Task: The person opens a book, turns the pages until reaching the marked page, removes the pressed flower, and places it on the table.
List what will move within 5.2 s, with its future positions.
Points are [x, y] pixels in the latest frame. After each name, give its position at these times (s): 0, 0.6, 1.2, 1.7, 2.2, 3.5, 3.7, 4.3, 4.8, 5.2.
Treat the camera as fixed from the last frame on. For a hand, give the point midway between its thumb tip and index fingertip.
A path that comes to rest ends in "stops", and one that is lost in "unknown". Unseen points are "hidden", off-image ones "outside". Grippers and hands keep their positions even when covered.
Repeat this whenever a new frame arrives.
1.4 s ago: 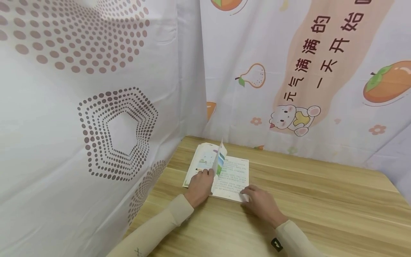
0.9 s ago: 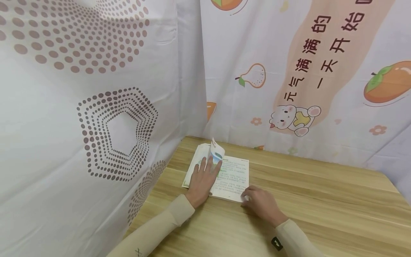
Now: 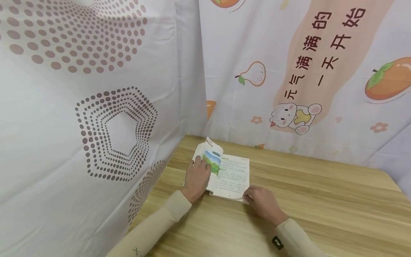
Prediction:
left hand: [205, 172] [219, 188] [217, 187] [215, 175] [210, 183] [216, 178] [214, 175] [212, 184] [220, 190] [221, 186]
right hand: [244, 200] [244, 196] [244, 187] [241, 198] [244, 201] [244, 190] [242, 196] [243, 199] [244, 198] [244, 189]

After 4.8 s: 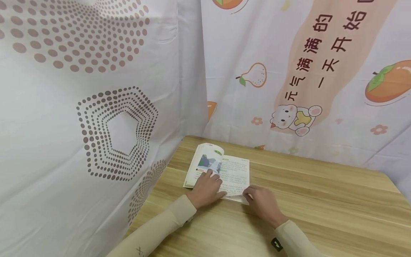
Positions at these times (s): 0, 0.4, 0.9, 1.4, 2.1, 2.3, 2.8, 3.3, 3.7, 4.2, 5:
left hand: [219, 191] [221, 187] [215, 174] [211, 177] [212, 184] [216, 188] [218, 196] [217, 193] [217, 179] [211, 178] [221, 193]
right hand: [244, 199] [243, 190] [243, 194] [242, 201] [244, 200] [244, 200] [244, 200] [242, 194] [244, 190] [243, 197] [243, 197]

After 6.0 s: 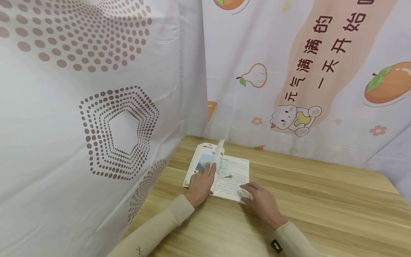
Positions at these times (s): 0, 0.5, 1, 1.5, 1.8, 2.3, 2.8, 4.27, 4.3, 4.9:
right hand: [241, 195] [240, 196] [235, 192] [227, 187] [225, 188] [224, 188] [223, 183] [236, 189] [236, 189] [238, 185]

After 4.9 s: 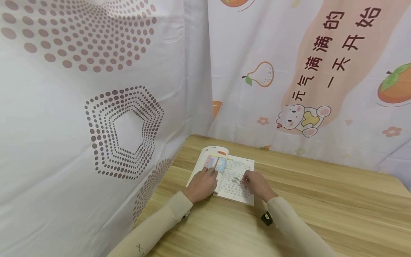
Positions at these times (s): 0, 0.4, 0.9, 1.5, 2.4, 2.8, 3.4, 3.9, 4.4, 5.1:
small pressed flower: [238, 180] [239, 179] [239, 178] [240, 177] [245, 176] [250, 176] [256, 175] [264, 177] [268, 179] [269, 183]
right hand: [243, 186] [244, 186] [244, 185] [246, 184] [252, 184] [256, 183] [262, 183] [268, 184] [274, 187] [275, 191]

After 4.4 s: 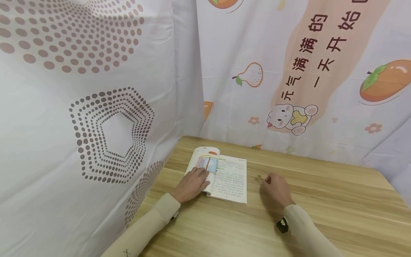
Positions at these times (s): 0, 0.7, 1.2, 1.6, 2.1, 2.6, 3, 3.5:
illustrated book with purple cover: [215, 175] [215, 175] [215, 175] [215, 175] [215, 174] [216, 174] [220, 173] [230, 176]
left hand: [208, 179] [207, 179] [207, 179] [202, 178] [191, 175] [190, 169] [197, 164] [227, 173]
right hand: [265, 185] [266, 189] [264, 190] [249, 196] [241, 204] [245, 207] stops

